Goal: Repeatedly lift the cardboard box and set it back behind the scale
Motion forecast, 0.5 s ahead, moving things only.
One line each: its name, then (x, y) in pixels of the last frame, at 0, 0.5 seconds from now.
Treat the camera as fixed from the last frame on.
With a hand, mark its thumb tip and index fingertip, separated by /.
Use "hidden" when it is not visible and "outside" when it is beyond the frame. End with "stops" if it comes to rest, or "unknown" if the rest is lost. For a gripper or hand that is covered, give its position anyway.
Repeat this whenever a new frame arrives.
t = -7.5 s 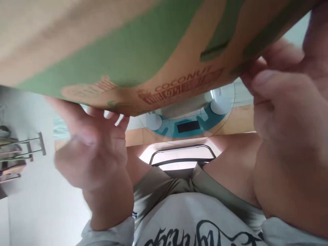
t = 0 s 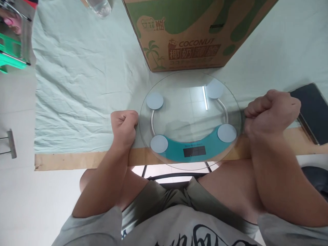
left hand: (135, 119)/(120, 127) (140, 112)/(123, 123)
right hand: (265, 98)/(278, 113) (274, 86)/(280, 94)

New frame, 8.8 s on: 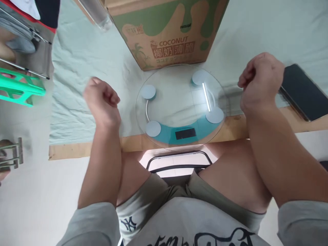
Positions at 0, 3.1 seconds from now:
brown and green coconut cardboard box: (170, 29) (161, 88)
left hand: (114, 92)/(102, 99) (74, 170)/(29, 65)
right hand: (248, 66)/(251, 70) (259, 75)/(279, 33)

